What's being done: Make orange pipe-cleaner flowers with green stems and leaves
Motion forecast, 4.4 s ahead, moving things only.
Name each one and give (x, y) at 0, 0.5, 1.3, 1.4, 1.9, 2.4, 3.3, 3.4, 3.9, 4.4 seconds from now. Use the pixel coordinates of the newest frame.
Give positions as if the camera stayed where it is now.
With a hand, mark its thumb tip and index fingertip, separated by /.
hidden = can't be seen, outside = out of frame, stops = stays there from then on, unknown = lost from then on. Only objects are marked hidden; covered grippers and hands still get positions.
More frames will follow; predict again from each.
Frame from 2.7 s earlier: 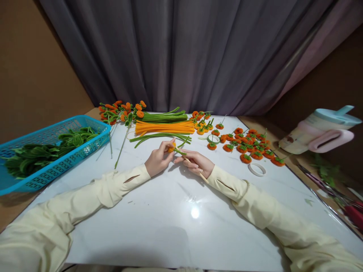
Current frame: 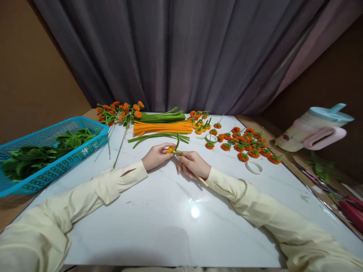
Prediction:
left hand: (174, 154)/(176, 147) (176, 154)/(175, 149) (176, 150)/(172, 148) (175, 148)/(173, 148) (173, 151)/(174, 147) (176, 152)/(173, 146) (170, 144)/(174, 145) (171, 145)/(175, 146) (177, 149)/(173, 151) (173, 150)/(171, 155)
right hand: (177, 156)/(172, 163) (177, 156)/(175, 162) (177, 157)/(176, 165) (177, 157)/(176, 165) (178, 155)/(177, 163) (178, 154)/(178, 163) (181, 153)/(179, 148) (181, 153)/(177, 148) (178, 155)/(175, 156) (177, 157)/(176, 158)

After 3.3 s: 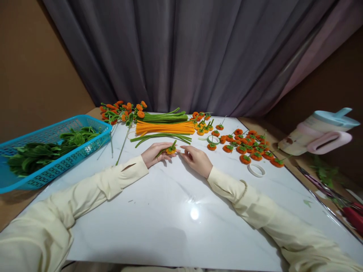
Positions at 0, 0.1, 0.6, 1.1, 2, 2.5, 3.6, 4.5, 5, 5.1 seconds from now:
orange pipe-cleaner flower with green stem: (170, 150) (171, 151) (174, 156) (174, 156) (175, 156) (176, 158) (175, 158) (175, 160) (179, 157) (179, 156)
left hand: (172, 144)/(176, 146) (173, 146)/(176, 147) (178, 150)/(174, 151) (175, 151)/(173, 155) (178, 158)/(174, 162) (177, 156)/(179, 157) (173, 155)/(180, 155) (180, 155)/(171, 161) (178, 154)/(178, 157) (180, 155)/(178, 158)
right hand: (183, 154)/(180, 148) (182, 154)/(179, 149) (180, 156)/(176, 157) (179, 158)/(178, 159) (179, 158)/(180, 158) (181, 157)/(182, 156) (184, 155)/(179, 154) (180, 163)/(181, 163) (181, 158)/(181, 152) (182, 160)/(181, 153)

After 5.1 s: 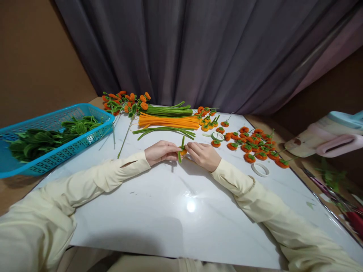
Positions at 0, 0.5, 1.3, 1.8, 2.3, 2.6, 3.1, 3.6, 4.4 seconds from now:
left hand: (184, 150)/(181, 153) (181, 150)/(180, 156) (180, 146)/(178, 150) (182, 147)/(179, 151) (179, 147)/(181, 153) (179, 149)/(182, 154) (178, 150)/(181, 154) (179, 148)/(180, 153) (179, 144)/(181, 143)
right hand: (185, 154)/(184, 148) (186, 150)/(187, 152) (187, 145)/(187, 146) (188, 152)/(184, 148) stops

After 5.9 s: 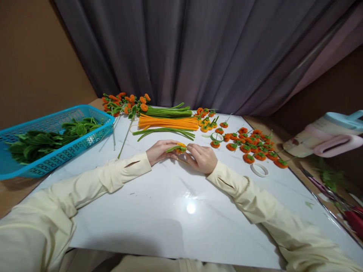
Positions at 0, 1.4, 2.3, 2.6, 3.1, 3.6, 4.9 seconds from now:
orange pipe-cleaner flower with green stem: (180, 147) (180, 151) (180, 154) (180, 154) stops
left hand: (179, 145)/(182, 145) (181, 147)/(181, 147) (182, 151)/(183, 149) (181, 151)/(182, 149) (183, 153)/(182, 151) (183, 155)/(182, 152) (184, 157)/(182, 152)
right hand: (186, 153)/(185, 149) (181, 156)/(183, 150) (180, 158)/(184, 153) (185, 155)/(183, 152) (185, 153)/(184, 155) (187, 155)/(187, 159) (185, 152)/(185, 154)

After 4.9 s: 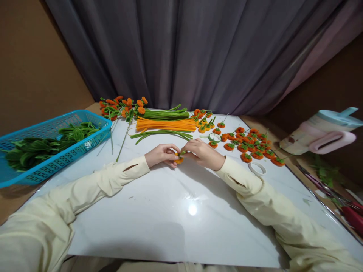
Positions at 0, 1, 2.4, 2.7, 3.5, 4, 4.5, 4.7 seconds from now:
orange pipe-cleaner flower with green stem: (179, 159) (179, 155) (179, 157) (177, 153) (176, 151) stops
left hand: (182, 158)/(180, 154) (178, 155)/(178, 150) (182, 158)/(180, 153) (179, 156)/(179, 152) (176, 153)/(179, 149) stops
right hand: (183, 154)/(183, 156) (197, 152)/(191, 150) (195, 158)/(186, 158) (186, 156)/(182, 159) (184, 156)/(180, 160) (180, 155)/(181, 158) (178, 152)/(179, 155) (179, 153)/(178, 156)

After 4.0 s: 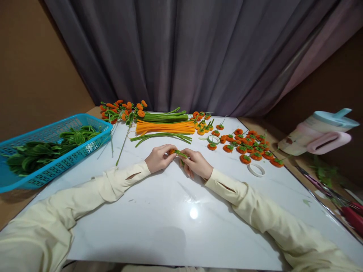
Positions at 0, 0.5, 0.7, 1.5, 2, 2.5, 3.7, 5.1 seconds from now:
orange pipe-cleaner flower with green stem: (175, 153) (175, 153) (175, 153) (176, 153) (176, 153) (178, 152) (171, 146) (177, 154)
thin wooden stick: (193, 168) (193, 168) (193, 166) (195, 173) (197, 173) (198, 174) (194, 172) (189, 180)
left hand: (175, 154)/(177, 152) (175, 154)/(178, 152) (174, 154)/(177, 152) (177, 161)/(180, 149) (177, 157)/(180, 150) (176, 157)/(181, 150) (173, 143)/(172, 144) (179, 152)/(179, 152)

